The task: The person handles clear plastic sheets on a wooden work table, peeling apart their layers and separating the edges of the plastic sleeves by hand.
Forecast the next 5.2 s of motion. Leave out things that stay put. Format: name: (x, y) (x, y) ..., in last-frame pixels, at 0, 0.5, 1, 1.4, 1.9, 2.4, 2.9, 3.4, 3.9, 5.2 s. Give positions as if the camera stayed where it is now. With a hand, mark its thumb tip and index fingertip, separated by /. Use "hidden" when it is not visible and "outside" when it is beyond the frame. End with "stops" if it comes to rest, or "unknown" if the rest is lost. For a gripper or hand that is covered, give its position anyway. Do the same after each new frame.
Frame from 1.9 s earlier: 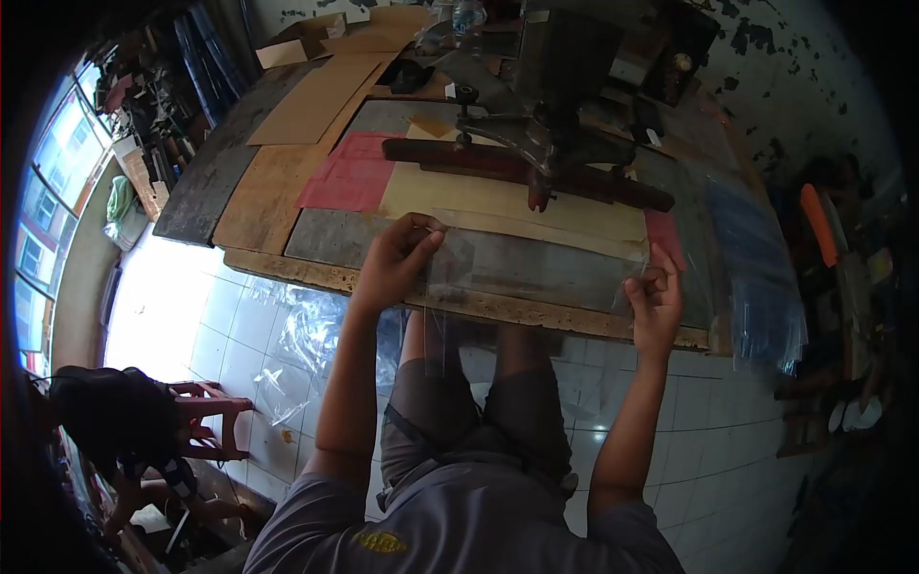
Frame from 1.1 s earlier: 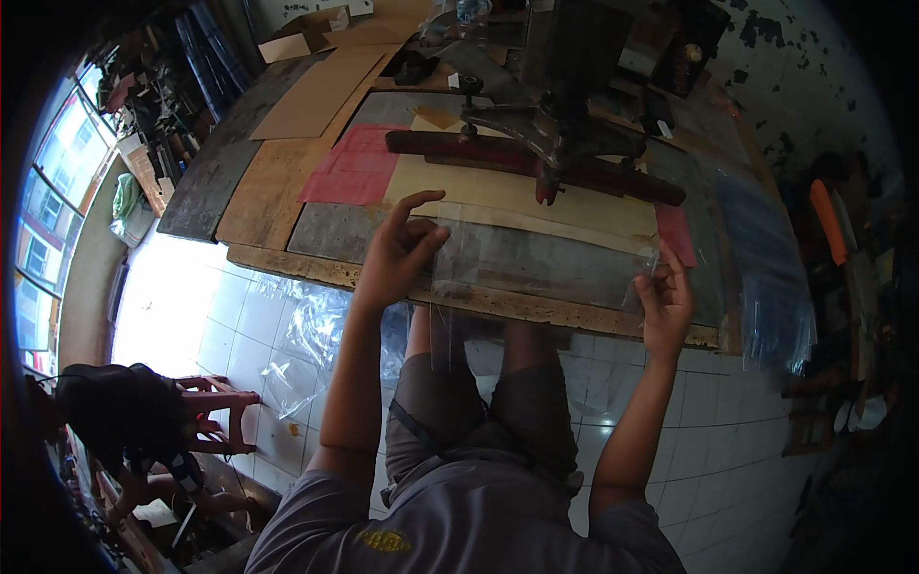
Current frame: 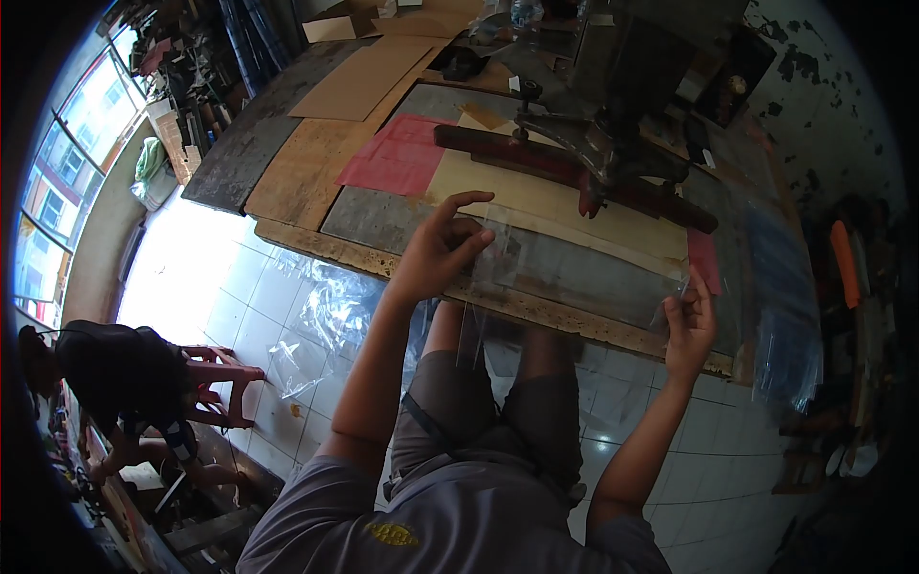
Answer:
left hand: (491, 237)/(485, 198) (489, 236)/(477, 202) (490, 237)/(482, 204) (491, 238)/(485, 201) (493, 242)/(489, 199) (493, 241)/(488, 206) (494, 246)/(490, 207) (490, 242)/(489, 212) (486, 241)/(489, 210) (510, 278)/(497, 189)

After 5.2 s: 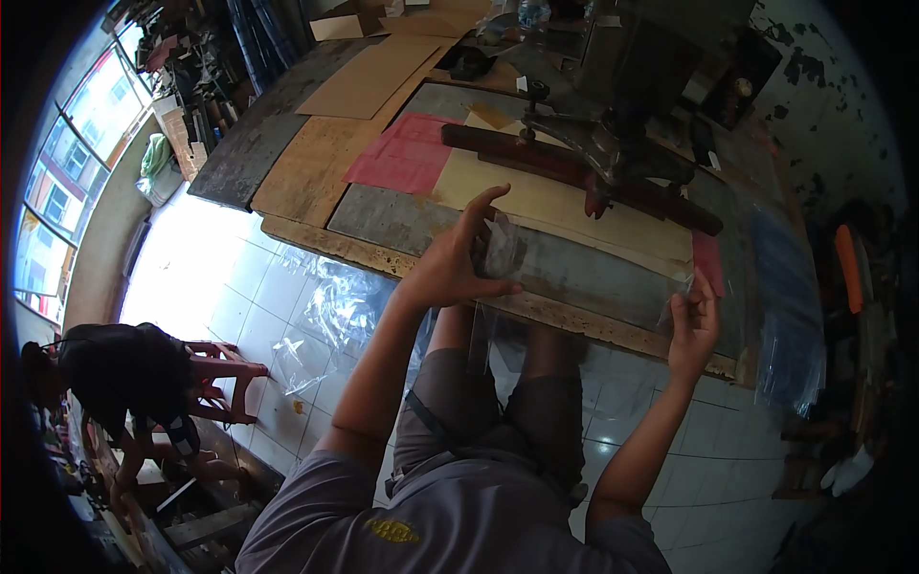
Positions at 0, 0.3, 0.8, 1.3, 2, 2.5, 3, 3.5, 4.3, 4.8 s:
left hand: (516, 277)/(504, 189) (502, 266)/(509, 234) (507, 290)/(521, 255) (508, 282)/(510, 272) (502, 285)/(519, 264) (504, 287)/(509, 275) (506, 273)/(507, 267) (486, 284)/(510, 271) (500, 279)/(499, 272) (481, 240)/(477, 234)

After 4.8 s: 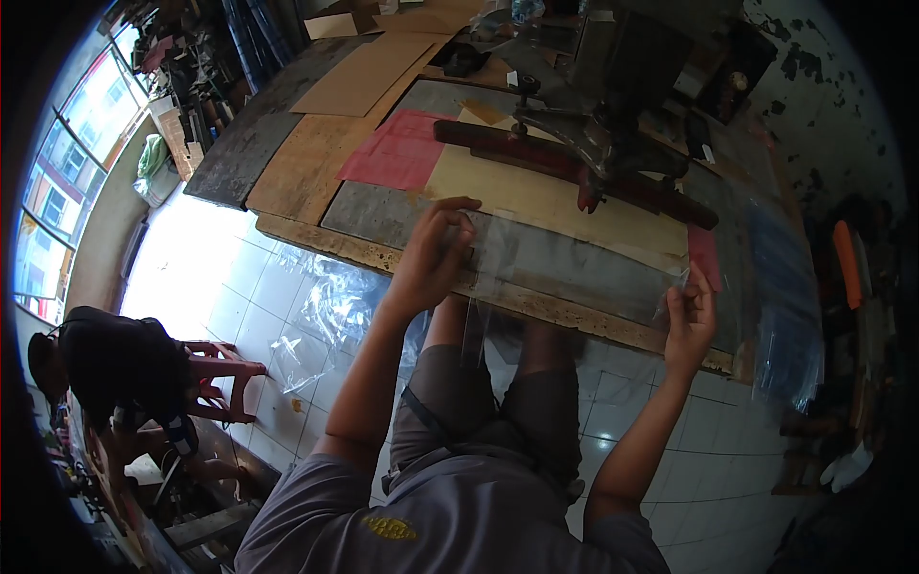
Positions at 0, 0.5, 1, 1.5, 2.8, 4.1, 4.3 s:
left hand: (472, 235)/(468, 229) (413, 206)/(420, 199) (480, 272)/(487, 263) (482, 271)/(477, 265) (490, 263)/(483, 259) (494, 273)/(490, 269) (492, 274)/(488, 269)

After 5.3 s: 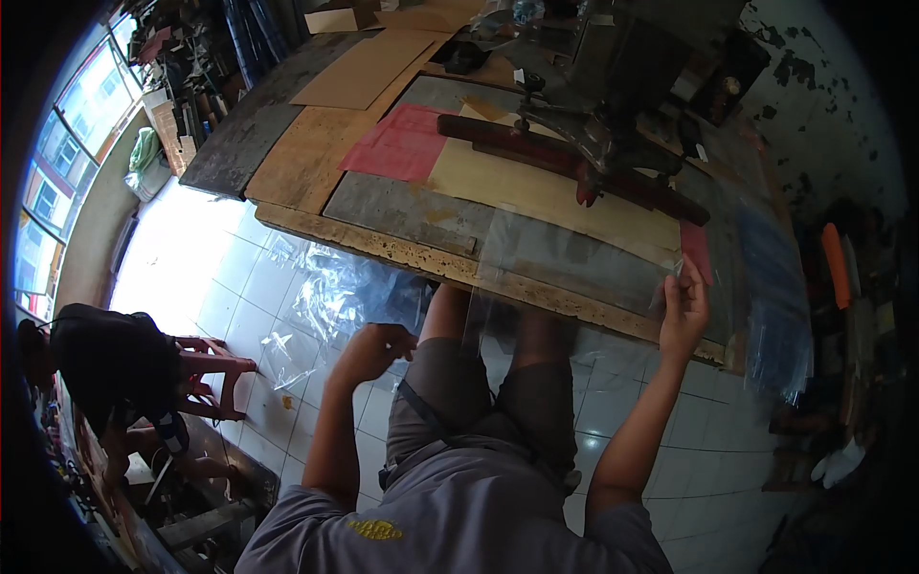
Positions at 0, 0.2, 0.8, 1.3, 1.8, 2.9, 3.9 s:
clear plastic sleeve: (569, 298) (564, 299) (524, 332) (437, 323) (571, 414) (621, 435) (569, 423)
left hand: (402, 350)/(410, 350) (525, 419)/(536, 398) (581, 414)/(573, 355) (524, 350)/(519, 324) (427, 573)/(504, 556) (530, 394)/(549, 344) (448, 391)/(446, 418)
right hand: (671, 276)/(683, 257) (683, 289)/(688, 275) (655, 315)/(669, 286) (531, 345)/(528, 333) (694, 358)/(703, 366) (733, 425)/(760, 427) (684, 446)/(703, 425)

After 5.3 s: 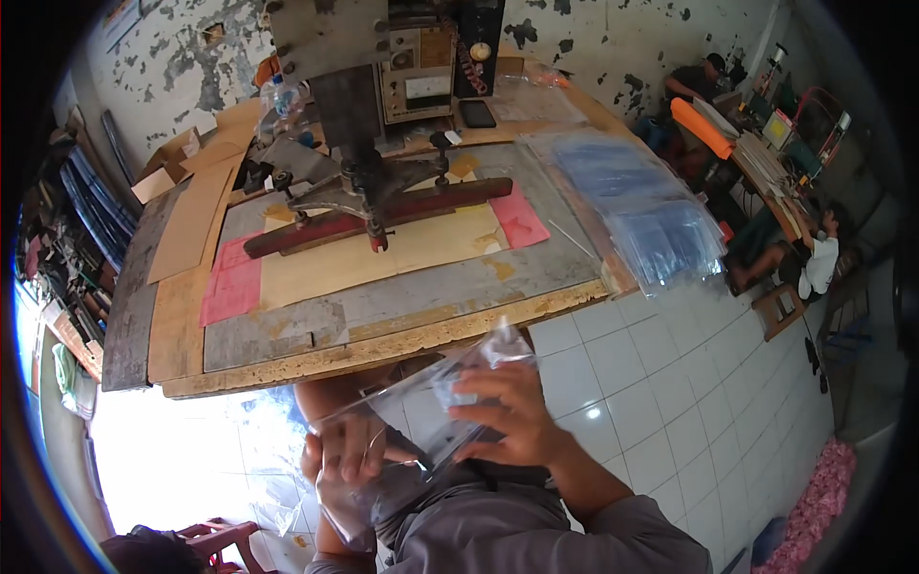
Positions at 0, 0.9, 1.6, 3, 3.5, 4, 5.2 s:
clear plastic sleeve: (419, 428) (424, 389) (422, 365) stops
left hand: (303, 435)/(331, 475) (400, 341)/(415, 344) (402, 334)/(406, 319) (376, 308)/(399, 315) (379, 313)/(399, 306) (379, 324)/(402, 310) (377, 320)/(399, 305)
right hand: (460, 452)/(458, 413) (480, 324)/(473, 316) (497, 276)/(474, 271) (459, 320)/(468, 303) (464, 309)/(469, 303) (461, 311)/(461, 304) (470, 303)/(469, 292)

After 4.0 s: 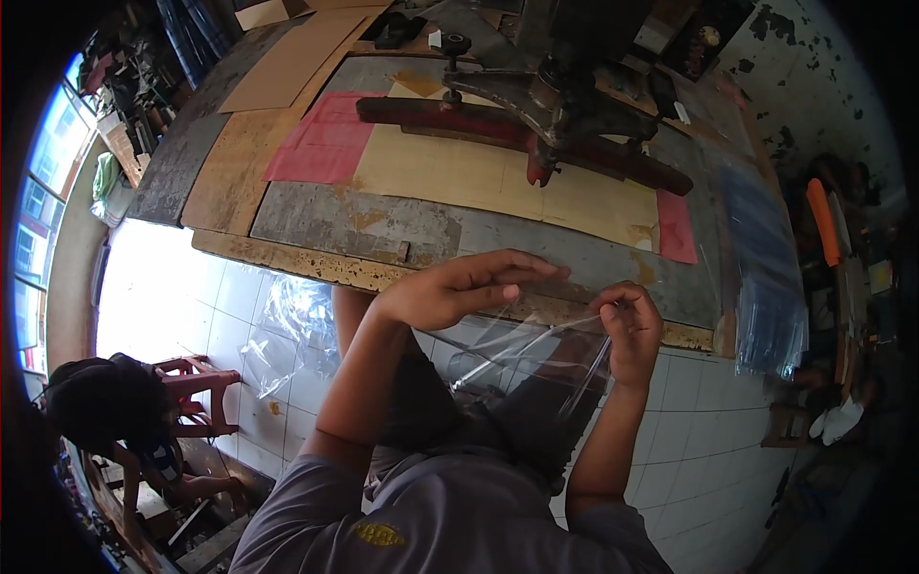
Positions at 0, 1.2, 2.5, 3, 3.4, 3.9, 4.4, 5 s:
left hand: (520, 289)/(549, 281) (517, 280)/(544, 270) (518, 309)/(545, 270) (517, 282)/(546, 276) (516, 294)/(539, 282) (518, 291)/(539, 285) (509, 282)/(535, 288) (501, 286)/(534, 287)

